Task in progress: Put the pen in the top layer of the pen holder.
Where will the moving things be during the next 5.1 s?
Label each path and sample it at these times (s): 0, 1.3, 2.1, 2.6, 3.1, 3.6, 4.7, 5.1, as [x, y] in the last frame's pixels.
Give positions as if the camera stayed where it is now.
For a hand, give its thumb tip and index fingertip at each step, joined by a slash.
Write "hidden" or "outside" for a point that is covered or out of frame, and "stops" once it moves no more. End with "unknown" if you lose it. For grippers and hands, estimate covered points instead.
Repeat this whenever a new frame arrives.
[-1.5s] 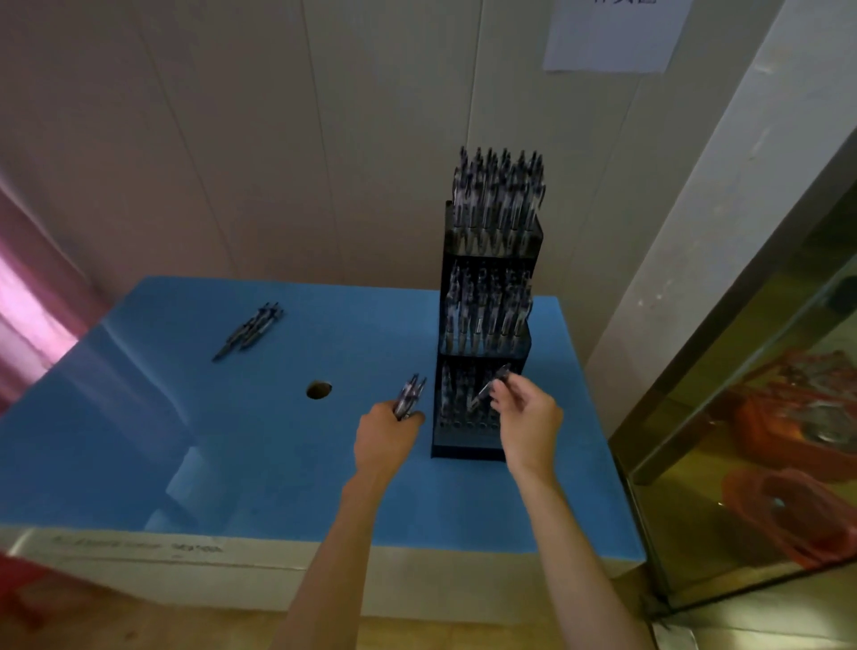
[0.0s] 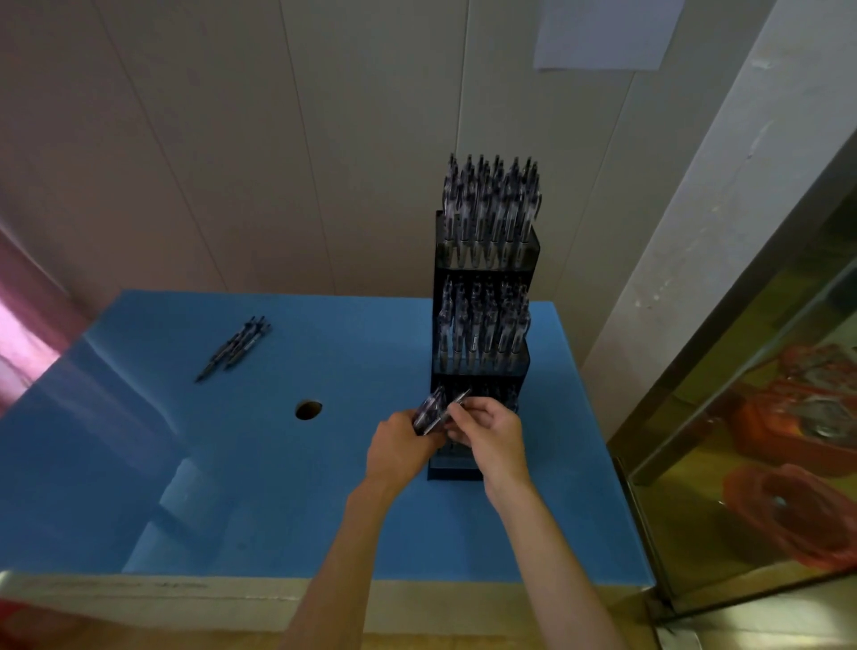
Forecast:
black gel pen: [449, 410] [473, 422] hidden hidden hidden hidden hidden hidden
black gel pen: hidden hidden hidden [503, 392] [499, 410] [492, 428] hidden hidden
left hand: [443, 435]/[431, 440] [419, 432]/[405, 437] [436, 425]/[438, 430] [423, 433]/[413, 439] [428, 427]/[414, 435] [431, 430]/[417, 437] [434, 434]/[422, 444] [436, 437]/[425, 448]
right hand: [454, 406]/[455, 404] [466, 420]/[475, 439] [439, 419]/[438, 425] [516, 387]/[511, 387] [496, 410]/[497, 408] [480, 424]/[495, 447] [523, 390]/[524, 389] [509, 403]/[509, 397]

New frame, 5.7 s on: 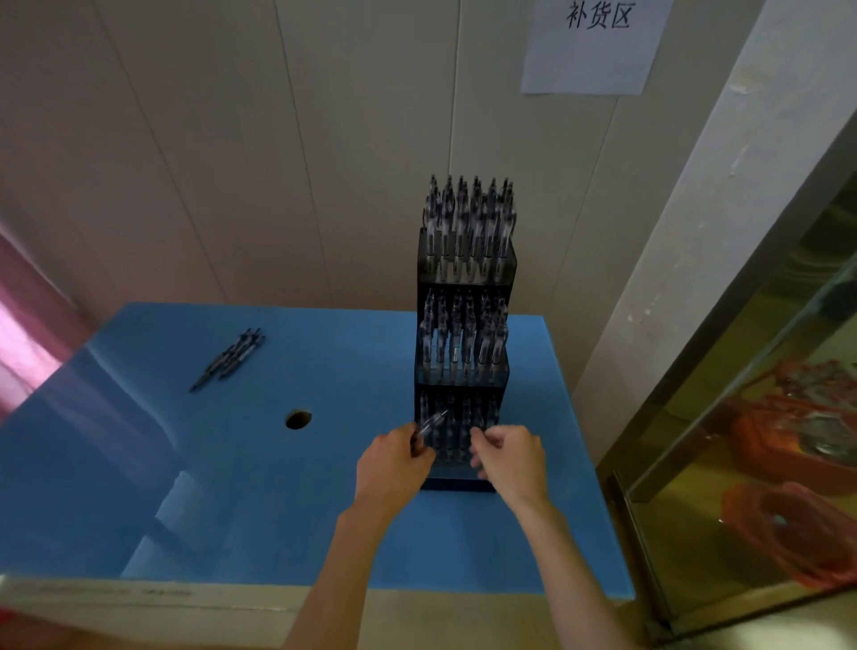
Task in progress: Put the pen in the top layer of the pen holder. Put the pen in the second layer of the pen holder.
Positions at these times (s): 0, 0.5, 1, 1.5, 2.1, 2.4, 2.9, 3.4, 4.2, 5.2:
black gel pen: [428, 426] [453, 426] [509, 419] [503, 417] [500, 440] hidden hidden hidden hidden hidden
left hand: [420, 449]/[409, 456] [446, 447]/[439, 445] [435, 444]/[430, 426] [434, 445]/[428, 428] [425, 447]/[420, 426] [382, 450]/[372, 423] [214, 467]/[205, 436] [59, 460]/[69, 432] [179, 368]/[178, 364] [225, 361]/[212, 363]
right hand: [473, 430]/[474, 458] [461, 419]/[456, 420] [518, 399]/[517, 403] [502, 403]/[507, 399] [496, 438]/[497, 442] [408, 450]/[408, 426] [245, 467]/[256, 433] [109, 461]/[138, 429] [215, 387]/[227, 380] [251, 386]/[256, 382]

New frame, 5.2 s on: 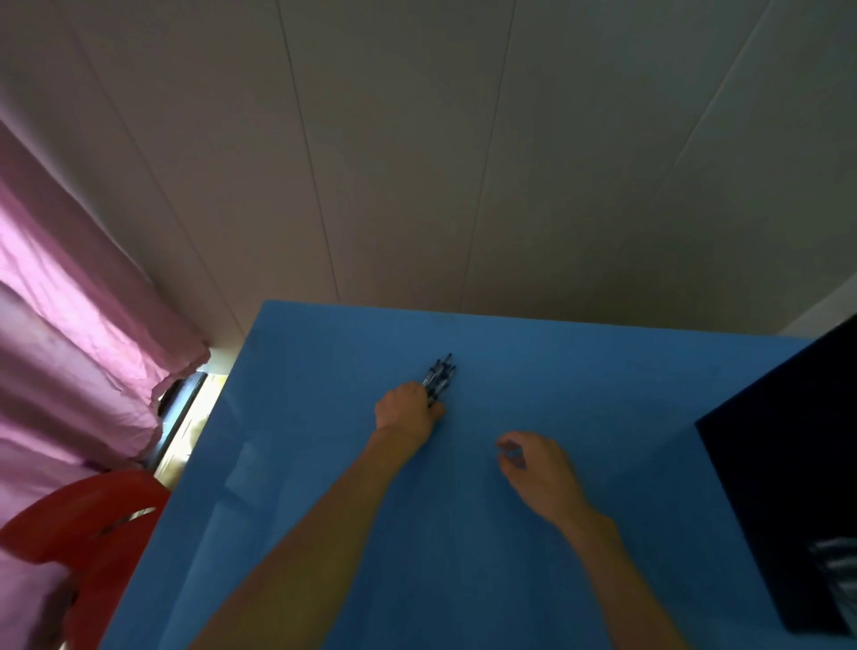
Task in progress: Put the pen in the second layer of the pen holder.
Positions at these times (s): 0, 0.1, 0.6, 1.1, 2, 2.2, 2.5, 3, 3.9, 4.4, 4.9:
bunch of black gel pens: [437, 381] [424, 378] [404, 371] [373, 387] [366, 422] [365, 421] [363, 415] [441, 446] outside outside outside
left hand: [435, 402]/[417, 405] [433, 405]/[411, 398] [412, 397]/[407, 416] [387, 389]/[386, 413] [376, 407]/[384, 426] [376, 416]/[387, 425] [379, 417]/[381, 436] [444, 472]/[438, 478] outside outside outside
right hand: [502, 452]/[498, 442] [504, 456]/[500, 445] [493, 461]/[489, 449] [464, 457]/[457, 447] [467, 480]/[459, 471] [464, 482]/[456, 473] [468, 479]/[459, 470] [541, 495]/[531, 491] outside outside outside

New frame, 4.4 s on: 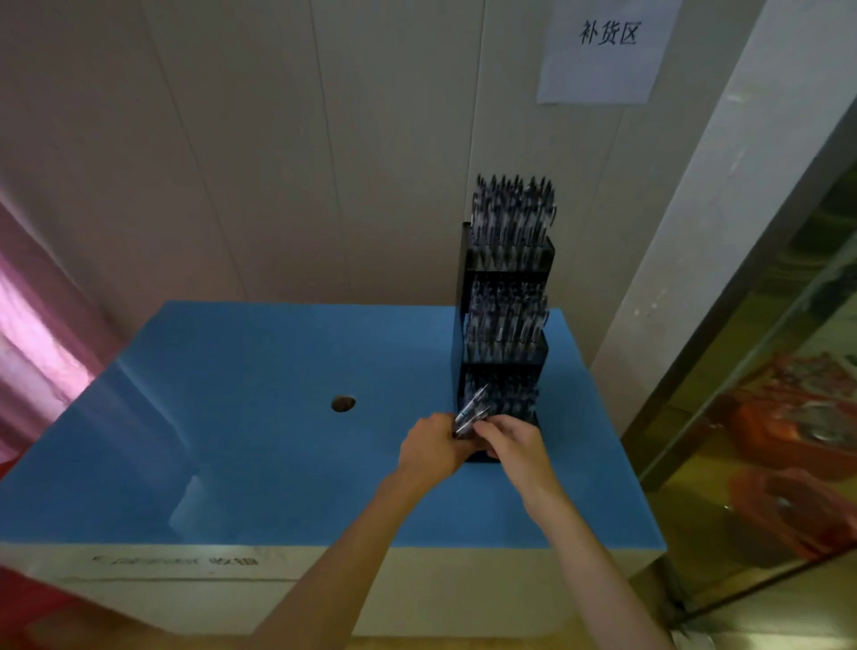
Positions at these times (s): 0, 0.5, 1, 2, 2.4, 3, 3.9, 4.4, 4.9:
bunch of black gel pens: [470, 411] [472, 406] [442, 395] [446, 389] [444, 391] [464, 392] [450, 393] [457, 392] [470, 391]
black gel pen: hidden [483, 411] [498, 397] [478, 410] hidden hidden hidden hidden hidden
black gel pen: hidden hidden hidden hidden hidden [473, 402] [490, 412] hidden hidden
left hand: [491, 435]/[462, 448] [471, 448]/[461, 441] [443, 429]/[429, 424] [444, 420]/[433, 416] [442, 424]/[431, 420] [458, 415]/[453, 418] [440, 418]/[433, 422] [447, 420]/[440, 420] [471, 409]/[462, 423]
right hand: [475, 421]/[468, 427] [492, 411]/[491, 412] [505, 383]/[506, 377] [470, 405]/[476, 423] [473, 412]/[486, 438] [470, 395]/[467, 403] [484, 408]/[499, 424] [489, 405]/[488, 405] [480, 397]/[474, 392]

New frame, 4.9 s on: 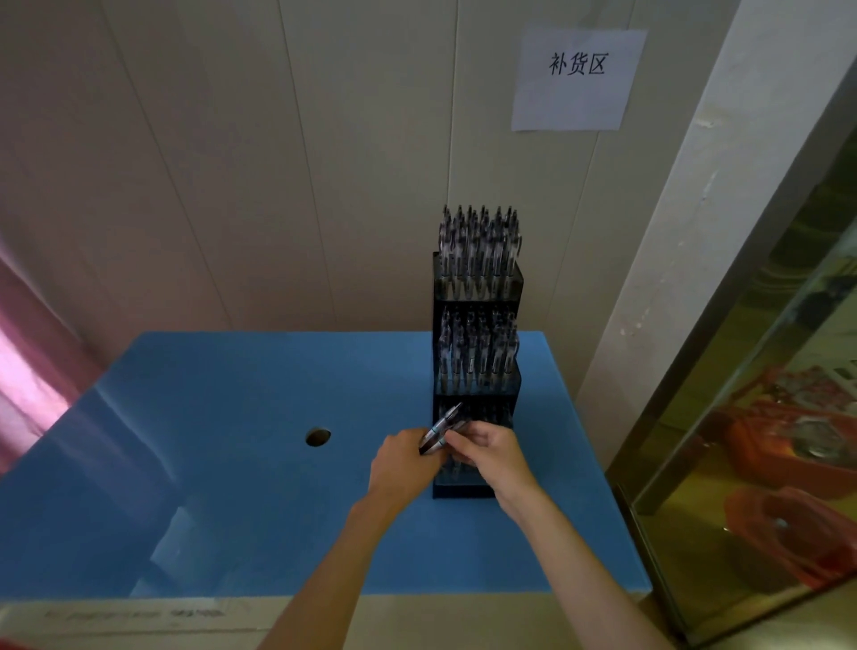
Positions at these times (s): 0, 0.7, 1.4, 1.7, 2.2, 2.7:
black gel pen: hidden [488, 428] [477, 455] hidden hidden hidden
black gel pen: hidden [426, 429] [432, 429] [451, 430] [497, 425] [491, 439]
left hand: [441, 446]/[431, 462] [416, 456]/[403, 460] [421, 456]/[411, 459] [440, 454]/[433, 463] [448, 465]/[439, 459] [432, 452]/[429, 455]
right hand: [448, 434]/[443, 429] [490, 417]/[495, 421] [467, 455]/[476, 463] [458, 428]/[456, 426] [510, 408]/[504, 413] [486, 429]/[496, 444]

